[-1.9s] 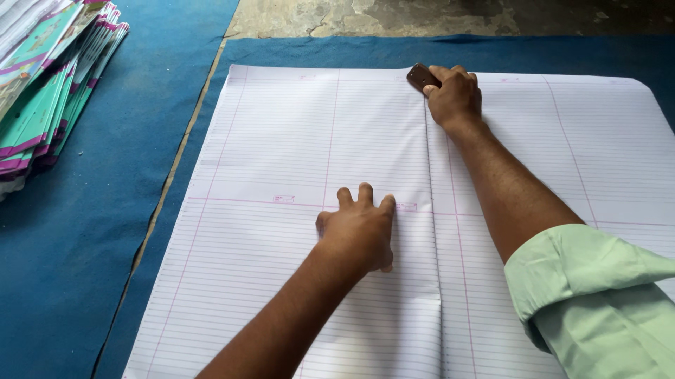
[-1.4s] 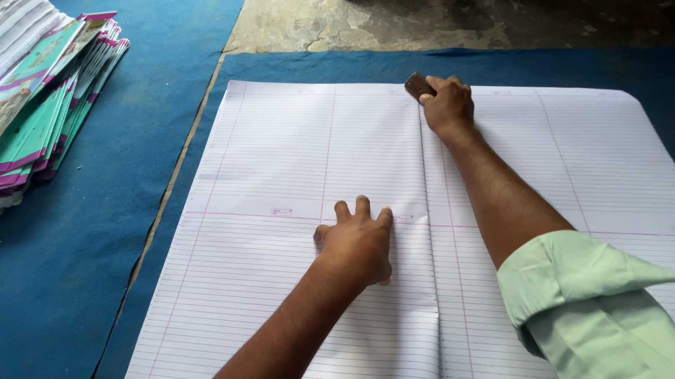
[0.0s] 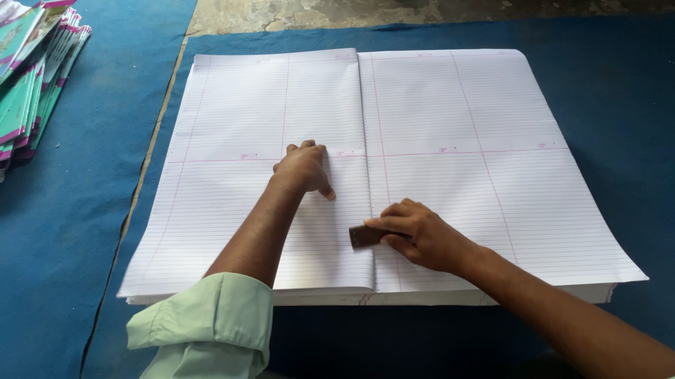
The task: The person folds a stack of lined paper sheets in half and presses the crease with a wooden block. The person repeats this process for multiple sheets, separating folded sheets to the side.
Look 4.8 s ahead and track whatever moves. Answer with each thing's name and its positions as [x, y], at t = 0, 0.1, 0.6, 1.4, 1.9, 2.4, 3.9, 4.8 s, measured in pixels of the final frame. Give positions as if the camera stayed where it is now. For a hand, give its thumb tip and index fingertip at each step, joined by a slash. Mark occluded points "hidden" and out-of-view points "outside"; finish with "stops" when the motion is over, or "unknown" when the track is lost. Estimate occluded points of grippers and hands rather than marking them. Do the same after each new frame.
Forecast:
brown wooden block: [371, 235] [372, 248] [380, 274] [465, 173] [473, 191] stops
bunch of lined paper sheets: [269, 166] [271, 168] [264, 170] [267, 171] [265, 171] [293, 170] [321, 173] [303, 176]
left hand: [334, 201]/[324, 151] [334, 201]/[323, 153] [334, 201]/[322, 156] [335, 201]/[322, 159] [333, 201]/[318, 150] [291, 170]/[289, 160] [252, 180]/[257, 177] [264, 183]/[252, 180]
right hand: [383, 243]/[365, 225] [383, 256]/[363, 239] [390, 276]/[370, 268] [465, 172]/[472, 161] [357, 163]/[371, 168] [371, 155]/[374, 165] [367, 176]/[378, 151] [293, 195]/[319, 153]

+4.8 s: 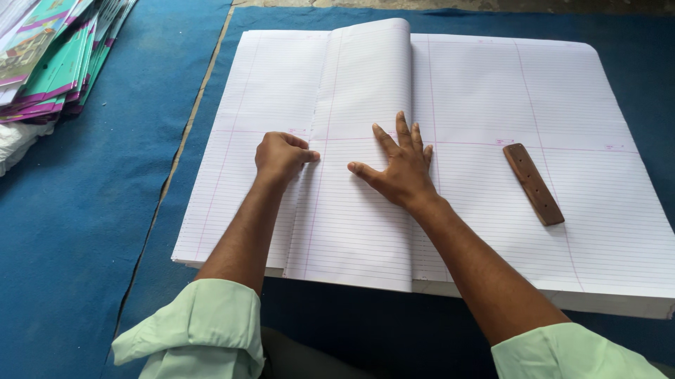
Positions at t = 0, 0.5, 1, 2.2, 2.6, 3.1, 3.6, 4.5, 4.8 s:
brown wooden block: [533, 184] [533, 184] [533, 184] [533, 184] [533, 184] [529, 177] [416, 146] [420, 157] [402, 157]
left hand: [318, 155]/[305, 152] [318, 156]/[306, 150] [314, 155]/[306, 152] [327, 150]/[328, 156] [344, 179]/[359, 134] [363, 191]/[362, 138] stops
right hand: [348, 170]/[376, 130] [348, 173]/[375, 133] [343, 182]/[373, 137] [403, 134]/[412, 112] [492, 162]/[521, 128] [518, 181]/[530, 172] [420, 152]/[406, 136] [431, 166]/[434, 158] [415, 163]/[398, 142]

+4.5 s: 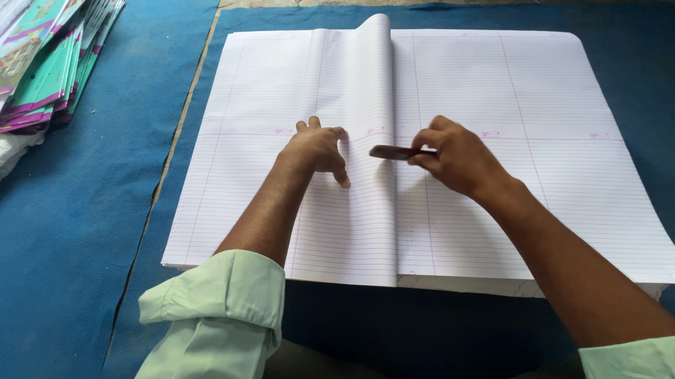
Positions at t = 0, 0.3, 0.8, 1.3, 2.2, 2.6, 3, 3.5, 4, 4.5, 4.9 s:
brown wooden block: [401, 154] [381, 155] [375, 178] [380, 127] [380, 47] [383, 26] [386, 20] [385, 53] [390, 98] [392, 162] [400, 216]
left hand: [346, 189]/[344, 137] [345, 189]/[343, 136] [345, 191]/[340, 123] [345, 188]/[340, 126] [343, 183]/[338, 124] [343, 181]/[338, 122] [342, 182]/[339, 122] [344, 182]/[340, 123] [348, 186]/[343, 127] [350, 191]/[340, 133] [351, 192]/[340, 136]
right hand: [412, 161]/[415, 154] [395, 159]/[379, 140] [385, 189]/[374, 167] [387, 141]/[380, 121] [388, 65]/[389, 46] [389, 43]/[397, 28] [392, 36]/[403, 23] [389, 69]/[390, 53] [392, 114]/[390, 95] [393, 172]/[386, 153] [402, 221]/[384, 203]

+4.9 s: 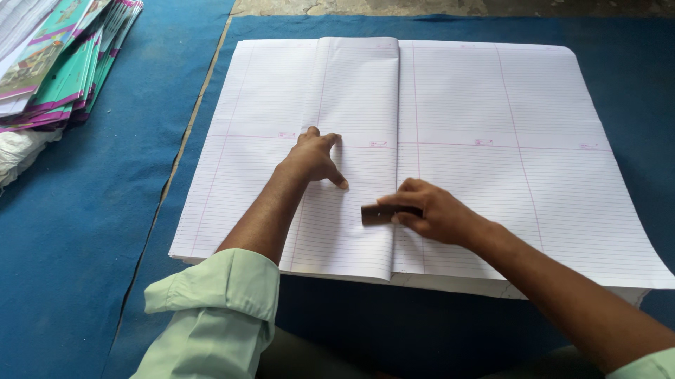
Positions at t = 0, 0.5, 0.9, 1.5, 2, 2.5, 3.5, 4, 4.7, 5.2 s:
brown wooden block: [387, 214] [395, 255] [397, 261] [490, 179] [662, 207] hidden hidden hidden hidden hidden
bunch of lined paper sheets: [350, 156] [350, 157] [350, 157] [352, 154] [345, 155] [342, 155] [407, 139] [365, 139] [287, 148] [166, 168]
left hand: [347, 192]/[339, 140] [348, 193]/[339, 140] [348, 192]/[340, 140] [352, 180]/[357, 169] [410, 190]/[389, 156] [402, 182]/[389, 145] [420, 107]/[417, 101] [338, 116]/[335, 109] [248, 146]/[241, 137] [108, 171]/[104, 160]
right hand: [393, 221]/[377, 204] [403, 261]/[384, 248] [406, 263]/[388, 250] [486, 176]/[483, 163] [668, 204]/[672, 197] [628, 245]/[630, 243] [445, 150]/[430, 171] [406, 156]/[406, 168] [303, 168]/[319, 156] [158, 197]/[179, 178]

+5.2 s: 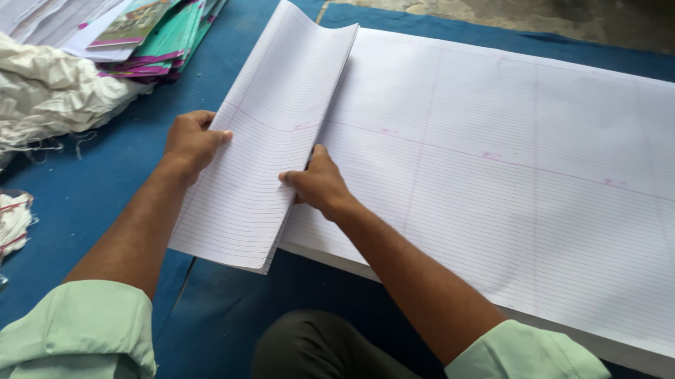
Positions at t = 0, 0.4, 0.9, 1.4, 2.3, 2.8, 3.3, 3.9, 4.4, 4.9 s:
bunch of lined paper sheets: [264, 142] [202, 162] [192, 194] [198, 198] [196, 187] stops
bunch of lined paper sheets: [485, 163] [485, 163] [485, 163] [485, 163] [485, 163] [485, 163] [485, 163] [465, 162] stops
left hand: [229, 134]/[224, 122] [155, 169]/[148, 160] [145, 199]/[139, 191] [158, 221]/[152, 208] [279, 184]/[279, 174] [390, 222]/[395, 207] [589, 321]/[577, 289] outside outside outside
right hand: [282, 173]/[299, 157] [216, 205]/[233, 178] [204, 226]/[214, 189] [216, 257]/[214, 234] [291, 175]/[290, 155] [468, 241]/[475, 217] [673, 298]/outside outside outside outside

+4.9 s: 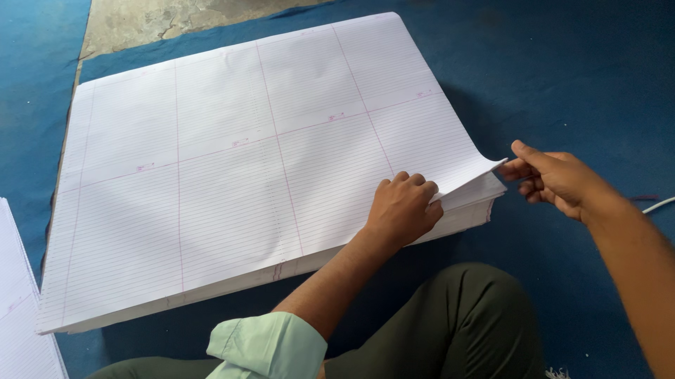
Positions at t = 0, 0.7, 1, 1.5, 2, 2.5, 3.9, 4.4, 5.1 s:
left hand: [438, 203]/[428, 197] [453, 150]/[447, 158] [420, 114]/[423, 126] [388, 102]/[401, 107] [370, 85]/[392, 95] [359, 83]/[385, 90] [416, 80]/[390, 80] [413, 85]/[390, 78] [419, 76]/[414, 82]
right hand: [517, 143]/[505, 173] [492, 181]/[506, 202] [479, 179]/[504, 198] [480, 189]/[506, 201] [482, 200]/[501, 203] [481, 200]/[500, 203] [475, 201]/[492, 204] stops

